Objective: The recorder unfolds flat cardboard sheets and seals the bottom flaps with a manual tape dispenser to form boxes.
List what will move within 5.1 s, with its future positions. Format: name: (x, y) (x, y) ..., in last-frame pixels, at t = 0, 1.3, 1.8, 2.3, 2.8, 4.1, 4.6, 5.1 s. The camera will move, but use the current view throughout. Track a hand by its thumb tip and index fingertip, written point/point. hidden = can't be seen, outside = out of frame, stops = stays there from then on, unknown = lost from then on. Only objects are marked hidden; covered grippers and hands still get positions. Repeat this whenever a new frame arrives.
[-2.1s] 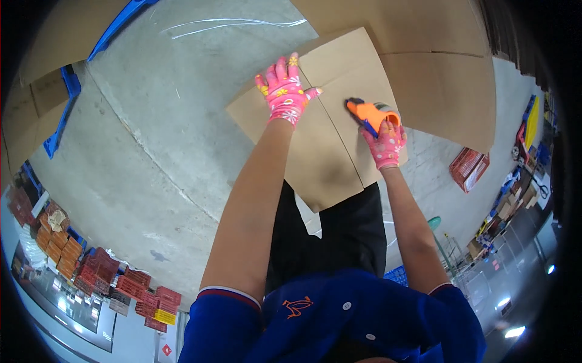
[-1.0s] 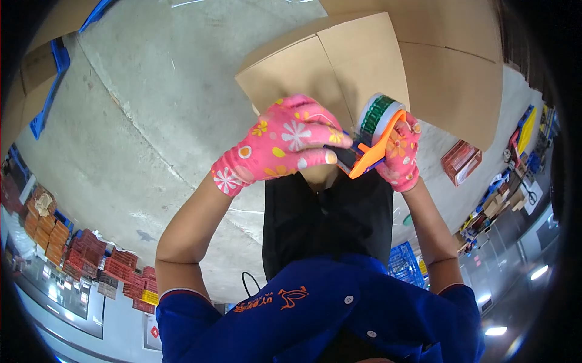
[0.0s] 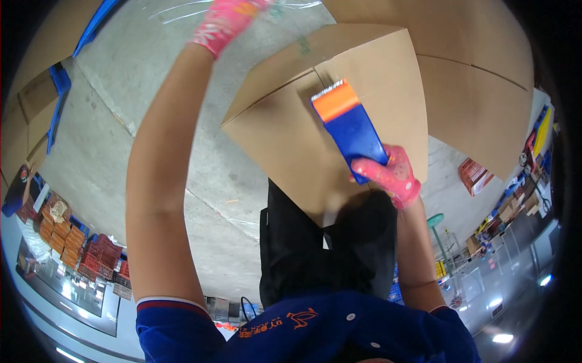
orange and blue tape dispenser: (350, 127) (350, 147) (335, 148) (340, 180) (325, 172) (319, 167) (318, 170) (317, 148)
brown cardboard box: (332, 118) (349, 119) (344, 130) (331, 123) (357, 142) (364, 138) (359, 134) (302, 94)
left hand: (267, 3)/(264, 4) (331, 72)/(333, 37) (331, 75)/(350, 53) (336, 131)/(348, 106) (377, 119)/(390, 100) (328, 176)/(342, 154) (323, 175)/(342, 154) (337, 185)/(343, 164)
right hand: (355, 164)/(353, 153) (352, 165)/(350, 169) (338, 163)/(338, 153) (341, 190)/(342, 191) (321, 187)/(321, 191) (319, 182)/(319, 171) (313, 168)/(313, 167) (307, 142)/(309, 151)

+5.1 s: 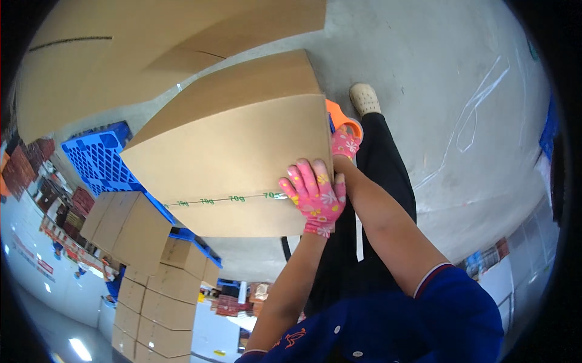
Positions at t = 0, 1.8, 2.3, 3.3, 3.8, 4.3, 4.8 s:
orange and blue tape dispenser: (342, 122) (104, 145) (90, 143) (113, 181) (117, 183) (132, 181) (192, 112)
brown cardboard box: (236, 150) (89, 162) (91, 159) (76, 178) (79, 176) (73, 183) (73, 183)
left hand: (342, 174)/(311, 159) (107, 233)/(118, 213) (100, 199)/(104, 193) (65, 185)/(69, 188) (69, 188)/(76, 194) (114, 166)/(114, 167) (63, 109)/(50, 88)
right hand: (325, 132)/(340, 131) (105, 161)/(111, 131) (89, 156)/(99, 138) (112, 193)/(121, 182) (115, 196)/(124, 186) (131, 197)/(146, 190) (184, 140)/(210, 124)

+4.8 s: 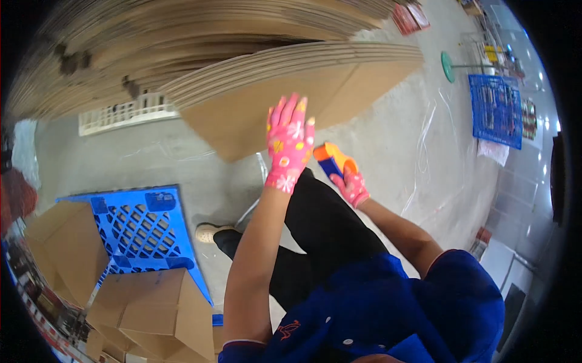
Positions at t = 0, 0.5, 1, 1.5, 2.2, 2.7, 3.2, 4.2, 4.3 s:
orange and blue tape dispenser: (334, 162) (359, 55) (338, 36) (357, 145) (292, 124) (430, 170) (342, 166) (321, 235) (322, 231)
brown cardboard box: (314, 102) (289, 114) (315, 140) (314, 162) (350, 185) (350, 163) (335, 152) (350, 181) (352, 176)
left hand: (310, 122)/(302, 98) (332, 104)/(325, 83) (348, 143)/(334, 144) (327, 183)/(317, 193) (400, 230)/(390, 238) (398, 214)/(390, 221) (404, 208)/(395, 215) stops
right hand: (332, 177)/(342, 169) (369, 73)/(371, 52) (348, 59)/(354, 45) (369, 165)/(361, 138) (299, 155)/(292, 128) (429, 172)/(427, 167) (353, 175)/(348, 163) (332, 244)/(311, 225) (335, 234)/(312, 224)

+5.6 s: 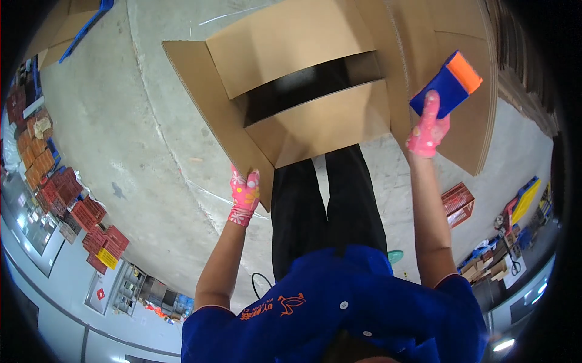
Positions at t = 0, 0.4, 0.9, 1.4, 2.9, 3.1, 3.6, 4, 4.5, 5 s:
orange and blue tape dispenser: (446, 86) (434, 113) (326, 97) (324, 67) (359, 91) (356, 91) (361, 91) (419, 80) (415, 68) (419, 78)
brown cardboard box: (305, 95) (294, 92) (309, 88) (321, 85) (317, 87) (317, 92) (318, 94) (327, 99) (325, 97) (322, 90)
left hand: (255, 172)/(240, 155) (251, 170)/(238, 156) (279, 169)/(253, 146) (313, 145)/(277, 128) (324, 49)/(295, 18) (312, 54)/(282, 29) (319, 62)/(290, 29) (322, 64)/(292, 31) (320, 65)/(294, 30) (319, 64)/(300, 33)
right hand: (427, 92)/(430, 86) (391, 124)/(416, 109) (311, 112)/(326, 101) (314, 88)/(331, 84) (340, 104)/(356, 94) (341, 105)/(358, 93) (344, 106)/(362, 97) (411, 78)/(421, 94) (402, 77)/(416, 91) (404, 81)/(410, 93)

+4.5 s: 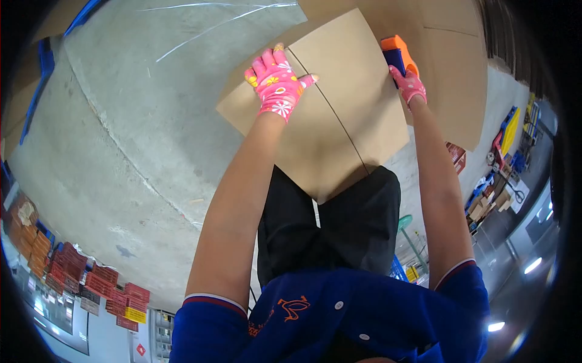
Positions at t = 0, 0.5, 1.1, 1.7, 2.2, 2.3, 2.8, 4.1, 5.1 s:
orange and blue tape dispenser: (398, 57) (403, 66) (407, 62) (346, 136) (321, 86) (324, 101) (320, 101) (343, 161) (328, 170)
brown cardboard box: (320, 109) (315, 102) (313, 103) (312, 96) (312, 96) (312, 96) (312, 96) (329, 111) (343, 125)
left hand: (314, 80)/(277, 47) (313, 79)/(285, 49) (312, 81)/(285, 50) (328, 141)/(335, 115) (268, 19)/(265, 19) (245, 4)/(241, 5) (268, 40)/(264, 38) (314, 73)/(328, 53) (366, 99)/(359, 92)
right hand: (389, 70)/(402, 79) (392, 74)/(395, 81) (390, 74)/(398, 77) (349, 161)/(345, 139) (332, 109)/(328, 112) (335, 119)/(331, 122) (327, 120)/(325, 123) (342, 165)/(344, 173) (331, 179)/(331, 184)

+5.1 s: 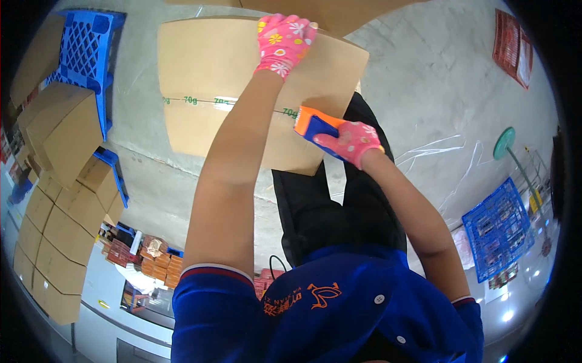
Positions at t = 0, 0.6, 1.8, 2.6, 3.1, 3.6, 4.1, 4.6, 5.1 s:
orange and blue tape dispenser: (320, 130) (333, 138) (341, 96) hidden hidden outside (92, 0) (49, 43) (79, 39)
brown cardboard box: (259, 95) (252, 82) (246, 84) (215, 89) (7, 196) (49, 76) (39, 64) hidden (30, 67)
left hand: (312, 26)/(303, 25) (311, 120)/(295, 94) (336, 121)/(304, 100) (112, 77)/(135, 85) (28, 254)/(25, 247) (87, 129)/(108, 105) (66, 80)/(72, 88) (40, 87)/(43, 91) (30, 68)/(31, 71)
right hand: (319, 141)/(340, 140) (338, 151)/(352, 145) (320, 92)/(330, 102) (345, 98)/(342, 94) outside outside (84, 12)/outside (48, 54)/(55, 37) (80, 52)/(78, 41)

